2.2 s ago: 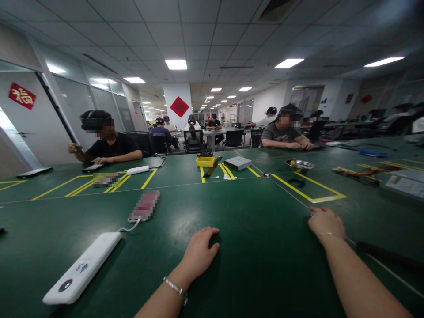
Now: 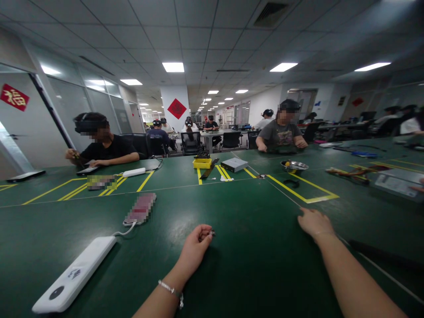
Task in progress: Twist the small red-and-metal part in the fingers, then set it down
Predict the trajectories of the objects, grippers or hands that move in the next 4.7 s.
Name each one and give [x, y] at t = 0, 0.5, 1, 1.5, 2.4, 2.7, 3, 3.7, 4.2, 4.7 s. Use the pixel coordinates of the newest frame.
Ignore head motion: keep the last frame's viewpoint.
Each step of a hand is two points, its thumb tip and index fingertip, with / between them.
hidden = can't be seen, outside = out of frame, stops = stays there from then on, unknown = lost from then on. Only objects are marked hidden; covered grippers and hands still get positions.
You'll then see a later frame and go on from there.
small dark-red and metal connector: [211, 233] [210, 231] [212, 234] [211, 233] [210, 232] [213, 235] [210, 233] [214, 235] [298, 210] hidden
small orange-red cap: [284, 225] [257, 231] [225, 238] [220, 234] [218, 232] [216, 233] [213, 231] [215, 232] hidden hidden
left hand: [212, 236]/[212, 231] [209, 230]/[212, 233] [213, 238]/[213, 233] [209, 229]/[212, 239] [211, 236]/[211, 231] [212, 239]/[213, 235] [209, 237]/[211, 233] [214, 242]/[215, 233] [207, 243]/[206, 234] [207, 243]/[207, 233]
right hand: [299, 214]/[300, 209] [259, 213]/[256, 211] [222, 229]/[221, 236] [222, 235]/[220, 233] [219, 233]/[219, 231] [217, 232]/[215, 230] [219, 230]/[213, 229] [217, 231]/[214, 229] [300, 209]/[299, 211] [307, 211]/[306, 212]

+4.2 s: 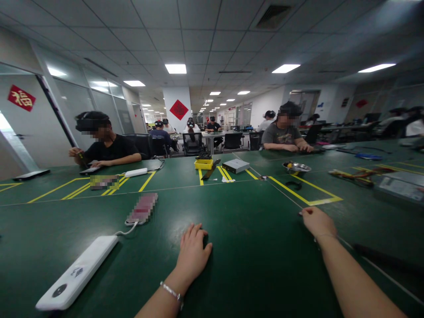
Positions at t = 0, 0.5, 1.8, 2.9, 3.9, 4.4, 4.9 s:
small dark-red and metal connector: [301, 213] hidden hidden hidden [211, 236] stops
right hand: [303, 212]/[301, 214] [309, 214]/[309, 214] [303, 219]/[297, 215] [303, 211]/[300, 210] [276, 212]/[280, 204] [301, 219]/[299, 219] [268, 220]/[264, 222]

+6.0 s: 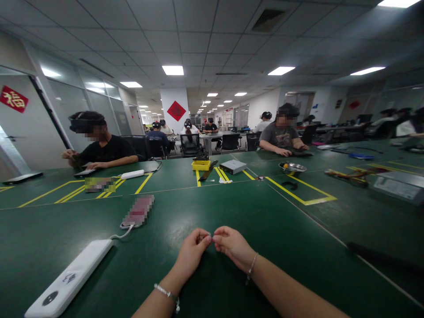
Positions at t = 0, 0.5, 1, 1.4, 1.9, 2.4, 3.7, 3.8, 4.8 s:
small dark-red and metal connector: [211, 238] [209, 238] [210, 239] [210, 238] [205, 235] [206, 236] [237, 216] [256, 207] [297, 217]
small orange-red cap: hidden [212, 236] [212, 237] [210, 235] [207, 233] [209, 233] [240, 216] [261, 209] [299, 223]
left hand: [210, 237]/[209, 240] [211, 242]/[211, 240] [212, 242]/[212, 241] [212, 242]/[210, 242] [208, 239]/[206, 239] [209, 238]/[208, 238] [205, 237]/[205, 223] [203, 236]/[203, 224] [206, 241]/[206, 229]
right hand: [213, 238]/[216, 236] [213, 236]/[214, 235] [213, 236]/[214, 236] [213, 235]/[212, 233] [211, 236]/[207, 229] [212, 232]/[210, 226] [238, 215]/[237, 212] [255, 211]/[255, 208] [231, 228]/[228, 216]

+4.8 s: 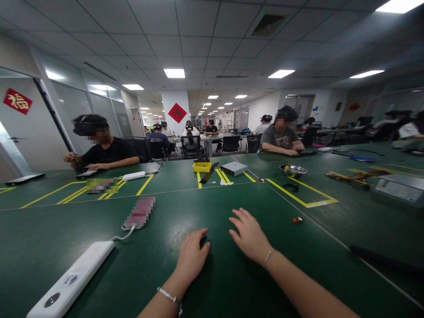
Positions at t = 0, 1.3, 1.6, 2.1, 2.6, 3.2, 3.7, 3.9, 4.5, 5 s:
small dark-red and metal connector: [299, 220] [298, 214] [248, 213] [214, 242] [211, 240] [208, 236] stops
small orange-red cap: [294, 220] [294, 220] [294, 220] [294, 220] hidden hidden hidden hidden [230, 235] [224, 238]
left hand: [208, 243]/[208, 231] [212, 251]/[215, 243] [213, 244]/[213, 236] [212, 241]/[214, 243] [209, 237]/[211, 238] [207, 234]/[209, 237] [210, 237]/[212, 235] stops
right hand: [233, 231]/[230, 218] [299, 217]/[296, 214] [250, 218]/[244, 211] [223, 243]/[218, 230] [296, 218]/[302, 219] [296, 225]/[293, 227] [234, 228]/[232, 228] [226, 231]/[227, 235] [227, 223]/[228, 238] [221, 236]/[222, 237]

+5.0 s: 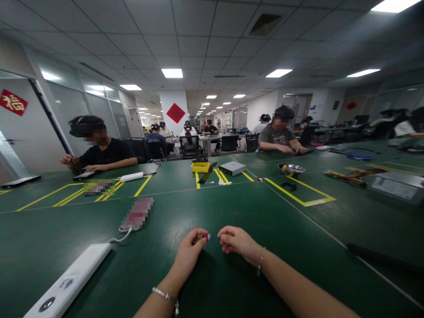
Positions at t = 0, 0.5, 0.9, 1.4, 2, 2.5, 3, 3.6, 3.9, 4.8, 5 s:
small dark-red and metal connector: [207, 237] [208, 237] [207, 241] [211, 242] [208, 240] [205, 238] [208, 241] hidden hidden [310, 223] [310, 223]
small orange-red cap: [220, 238] [218, 239] [216, 240] [213, 240] [210, 237] [208, 235] [209, 238] hidden hidden [305, 221] [305, 221]
left hand: [207, 238]/[208, 236] [208, 239]/[208, 240] [208, 245]/[211, 243] [210, 246]/[214, 246] [206, 244]/[209, 244] [204, 241]/[202, 235] [208, 245]/[208, 240] [202, 241]/[201, 233] [202, 240]/[202, 235] [204, 242]/[207, 236] [205, 243]/[209, 236]
right hand: [219, 237]/[220, 237] [219, 241]/[221, 239] [217, 240]/[220, 242] [212, 234]/[214, 240] [211, 236]/[207, 233] [209, 247]/[208, 230] [211, 239]/[208, 233] [294, 215]/[291, 215] [301, 216]/[297, 217] [255, 214]/[249, 209] [227, 235]/[221, 223]

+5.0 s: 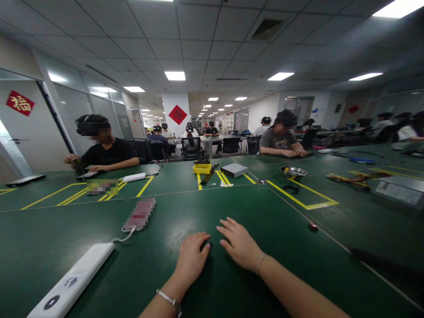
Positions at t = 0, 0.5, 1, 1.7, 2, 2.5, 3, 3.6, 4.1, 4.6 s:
small dark-red and metal connector: [313, 227] hidden hidden [239, 222] [212, 241] [207, 236] [209, 237] [215, 243] [211, 239] [214, 242]
small orange-red cap: [310, 225] [310, 225] [310, 225] [310, 225] [310, 225] hidden hidden [222, 245] [221, 239] [220, 239]
left hand: [207, 245]/[211, 238] [209, 248]/[212, 244] [209, 249]/[213, 246] [215, 255]/[214, 243] [214, 249]/[215, 250] [209, 238]/[212, 251] [209, 238]/[212, 251] [215, 247]/[216, 250] [212, 241]/[215, 255] [214, 245]/[214, 252]
right hand: [229, 237]/[223, 225] [287, 213]/[292, 210] [308, 221]/[306, 223] [242, 224]/[239, 225] [216, 242]/[214, 239] [297, 222]/[297, 219] [278, 220]/[274, 221] [225, 246]/[223, 240] [222, 236]/[221, 240] [222, 238]/[220, 239]

